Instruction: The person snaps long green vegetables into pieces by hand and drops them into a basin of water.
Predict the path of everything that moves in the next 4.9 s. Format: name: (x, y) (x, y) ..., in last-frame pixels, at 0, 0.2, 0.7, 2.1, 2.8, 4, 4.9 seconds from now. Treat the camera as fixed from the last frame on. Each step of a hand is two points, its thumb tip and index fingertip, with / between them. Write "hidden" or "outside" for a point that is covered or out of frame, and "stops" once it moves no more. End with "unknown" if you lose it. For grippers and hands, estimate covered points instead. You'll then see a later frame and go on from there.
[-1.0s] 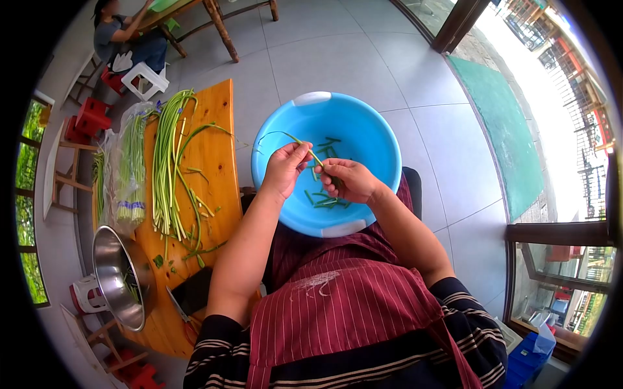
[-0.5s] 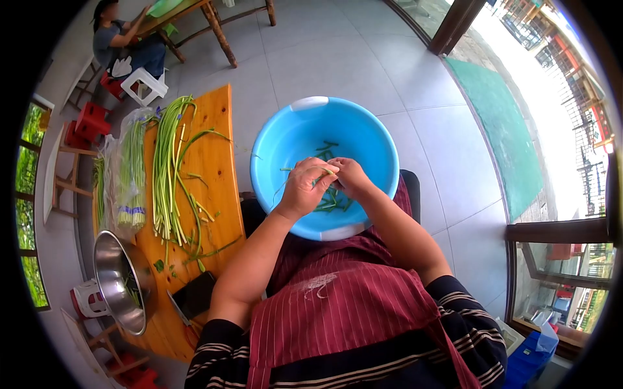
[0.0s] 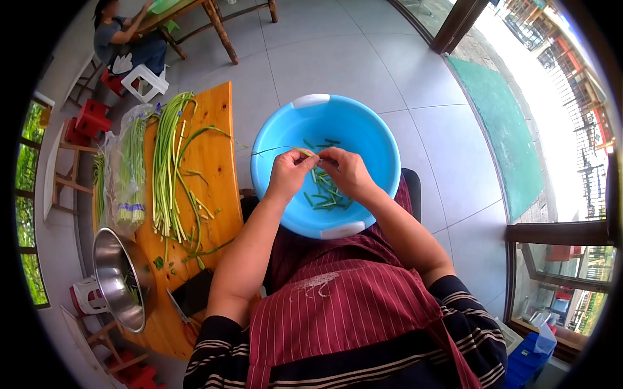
long green garlic scape: hidden hidden hidden hidden (135, 183) (310, 163) (323, 169)
left hand: (316, 157)/(315, 158) (318, 165)/(318, 167) (315, 160)/(317, 158) (172, 209)/(170, 213) (136, 181)/(139, 179) (275, 128)/(290, 125) (308, 142)/(316, 141)
right hand: (322, 164)/(321, 157) (328, 169)/(326, 166) (345, 162)/(344, 156) (349, 182)/(348, 179) (351, 184)/(350, 181) (336, 187)/(331, 183) (333, 179)/(327, 179)

